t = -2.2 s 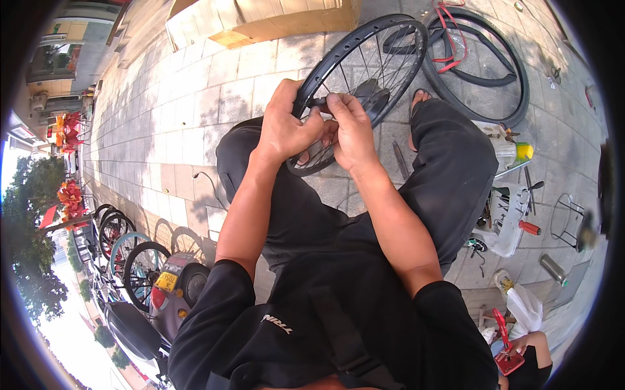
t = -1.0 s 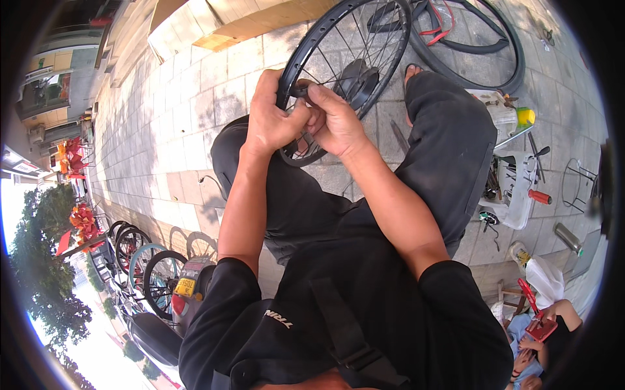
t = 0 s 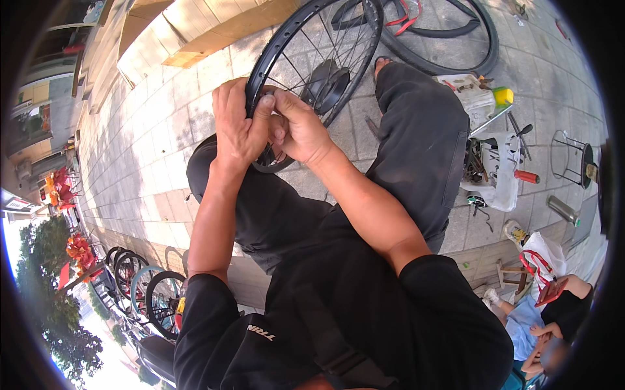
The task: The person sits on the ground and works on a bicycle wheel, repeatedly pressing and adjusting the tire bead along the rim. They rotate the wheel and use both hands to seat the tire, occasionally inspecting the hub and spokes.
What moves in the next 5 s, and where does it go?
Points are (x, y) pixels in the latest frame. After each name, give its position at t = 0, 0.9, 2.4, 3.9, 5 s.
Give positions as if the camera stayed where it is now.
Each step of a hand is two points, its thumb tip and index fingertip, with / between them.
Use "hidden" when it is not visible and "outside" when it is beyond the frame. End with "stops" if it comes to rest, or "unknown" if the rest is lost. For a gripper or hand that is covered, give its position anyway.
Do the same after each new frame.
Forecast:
black spoked bicycle wheel: (314, 74) (334, 77) (332, 69) (364, 81) (345, 66)
small round black spoke wrench: (268, 93) (272, 112) (262, 88) hidden hidden
left hand: (269, 97)/(254, 80) (269, 121)/(263, 90) (250, 94)/(242, 70) (290, 103)/(276, 95) (281, 79)/(262, 71)
right hand: (281, 89)/(265, 98) (281, 94)/(275, 121) (268, 82)/(267, 93) (291, 89)/(283, 101) (294, 83)/(281, 101)

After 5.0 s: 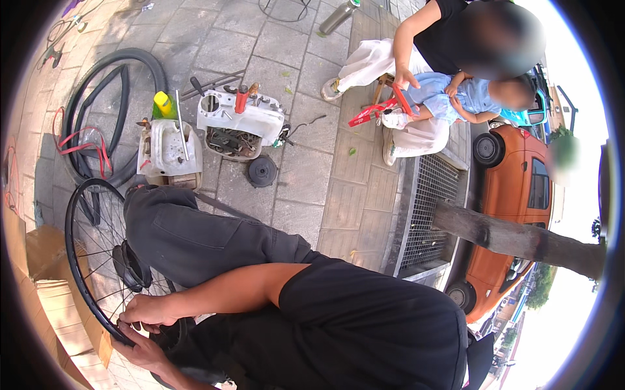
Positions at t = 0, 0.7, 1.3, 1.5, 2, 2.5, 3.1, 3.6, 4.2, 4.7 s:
black spoked bicycle wheel: (115, 261) (116, 283) (113, 287) (112, 291) (114, 294) (116, 306) (112, 293) stops
small round black spoke wrench: hidden (126, 313) (120, 317) (116, 317) (120, 322) (116, 325) (110, 315) (113, 312) (116, 328) (119, 330)
left hand: (119, 322)/(114, 326) (133, 319)/(123, 324) (126, 322)/(122, 328) (122, 321)/(124, 329) (124, 325)/(124, 331) (131, 333)/(122, 335) (129, 333)/(122, 336) (124, 334)/(121, 338) (123, 334)/(117, 336) (127, 334)/(122, 338)
right hand: (121, 317)/(133, 329) (117, 307)/(132, 315) (117, 308)/(122, 319) (116, 313)/(124, 321) (118, 315)/(122, 324) (120, 327)/(121, 327) (113, 318)/(121, 322) (114, 318)/(119, 318) (119, 329)/(120, 327) (115, 323)/(125, 333)

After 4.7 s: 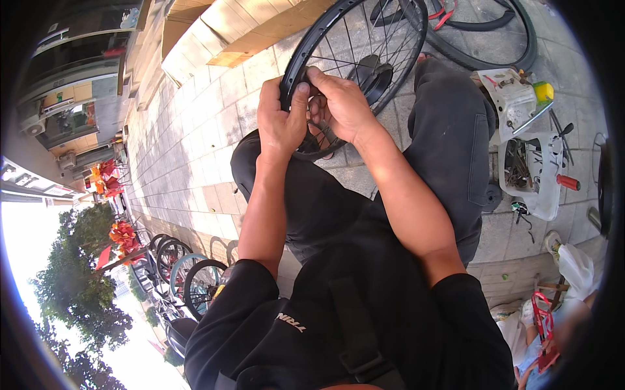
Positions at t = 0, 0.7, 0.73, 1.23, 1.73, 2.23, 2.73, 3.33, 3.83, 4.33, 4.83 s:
black spoked bicycle wheel: (353, 66) (370, 66) (365, 67) (376, 73) (380, 70) (378, 69) (378, 66) (377, 60) (379, 60) stops
small round black spoke wrench: (305, 77) (314, 91) (310, 93) (321, 96) (328, 90) (320, 85) (317, 88) (319, 89) stops
left hand: (305, 88)/(292, 82) (306, 98)/(290, 77) (305, 98)/(290, 76) (319, 101)/(305, 84) (324, 96)/(308, 81) (319, 93)/(302, 86) (316, 96)/(301, 70) (312, 94)/(300, 68) (316, 96)/(305, 71) (318, 91)/(303, 70) (317, 97)/(300, 66)
right hand: (314, 71)/(303, 86) (314, 77)/(314, 93) (315, 78)/(316, 95) (315, 79)/(324, 100) (344, 85)/(328, 97) (331, 82)/(315, 96) (312, 74)/(313, 86) (320, 70)/(316, 91) (341, 84)/(313, 78) (320, 70)/(314, 89) (325, 73)/(326, 96)

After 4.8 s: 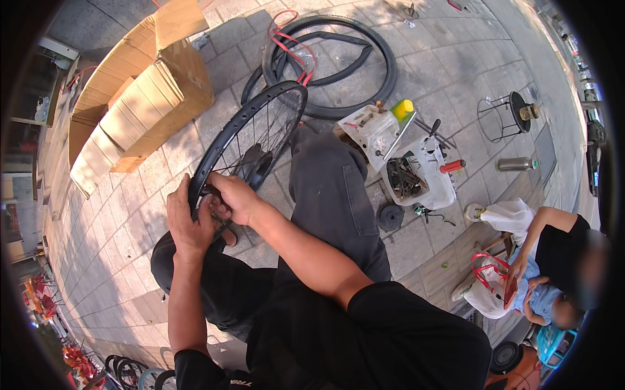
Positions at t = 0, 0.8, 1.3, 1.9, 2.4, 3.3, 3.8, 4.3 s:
black spoked bicycle wheel: (248, 154) (246, 152) (245, 152) (247, 153) (246, 155) (231, 155) (229, 170) (230, 170)
small round black spoke wrench: (208, 188) (211, 185) (209, 180) (209, 186) (205, 184) (203, 178) (204, 172) (203, 172)
left hand: (204, 197)/(184, 174) (208, 189)/(192, 187) (204, 192)/(188, 179) (206, 194)/(191, 175) (200, 188)/(187, 175) (197, 192)/(182, 174) (190, 196)/(185, 190) (193, 198)/(187, 188)
right hand: (206, 174)/(211, 194) (215, 173)/(211, 189) (211, 170)/(210, 189) (206, 172)/(208, 188) (211, 170)/(206, 194) (207, 162)/(200, 178) stops

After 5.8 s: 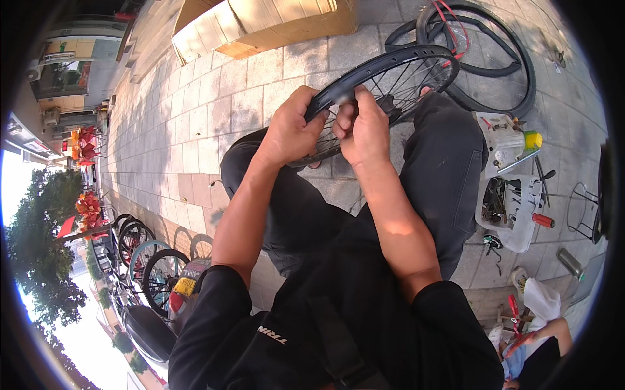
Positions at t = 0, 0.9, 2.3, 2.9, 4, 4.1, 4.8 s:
black spoked bicycle wheel: (377, 99) (373, 98) (359, 88) (358, 89) (372, 91) stops
small round black spoke wrench: (348, 97) (349, 86) (312, 88) (314, 87) (320, 87) (319, 84) (315, 91)
left hand: (323, 115)/(323, 106) (319, 106)/(317, 96) (311, 92)/(307, 79) (314, 93)/(305, 82) (312, 91)/(309, 72) (314, 88)/(310, 69) (321, 83)/(306, 78)
right hand: (359, 85)/(349, 96) (361, 84)/(352, 92) (318, 94)/(315, 110) (321, 93)/(318, 113) (316, 108)/(326, 90) (316, 105)/(326, 86) (321, 99)/(314, 97)

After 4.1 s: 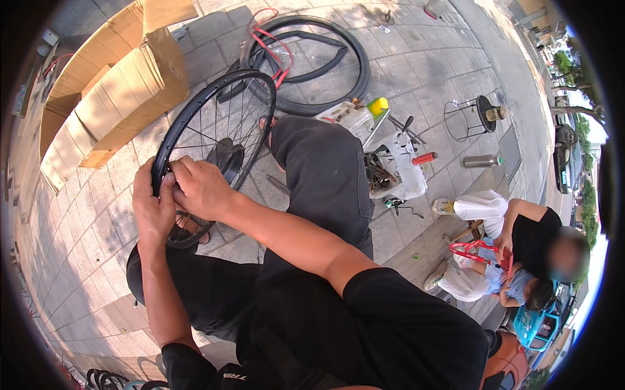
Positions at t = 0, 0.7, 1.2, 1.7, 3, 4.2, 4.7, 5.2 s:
small round black spoke wrench: (169, 170) (169, 178) (170, 183) hidden hidden hidden (184, 189) hidden
left hand: (167, 176)/(157, 159) (170, 169)/(157, 170) (165, 182)/(156, 189) (168, 190)/(157, 201) (175, 185)/(162, 182) (176, 179)/(164, 181) (181, 194)/(165, 170) (184, 173)/(169, 175)
right hand: (175, 190)/(175, 169) (177, 183)/(171, 183) (175, 179)/(167, 189) (170, 181)/(167, 201) (182, 181)/(174, 198) (184, 175)/(172, 187) (174, 178)/(172, 193) (191, 164)/(179, 178)

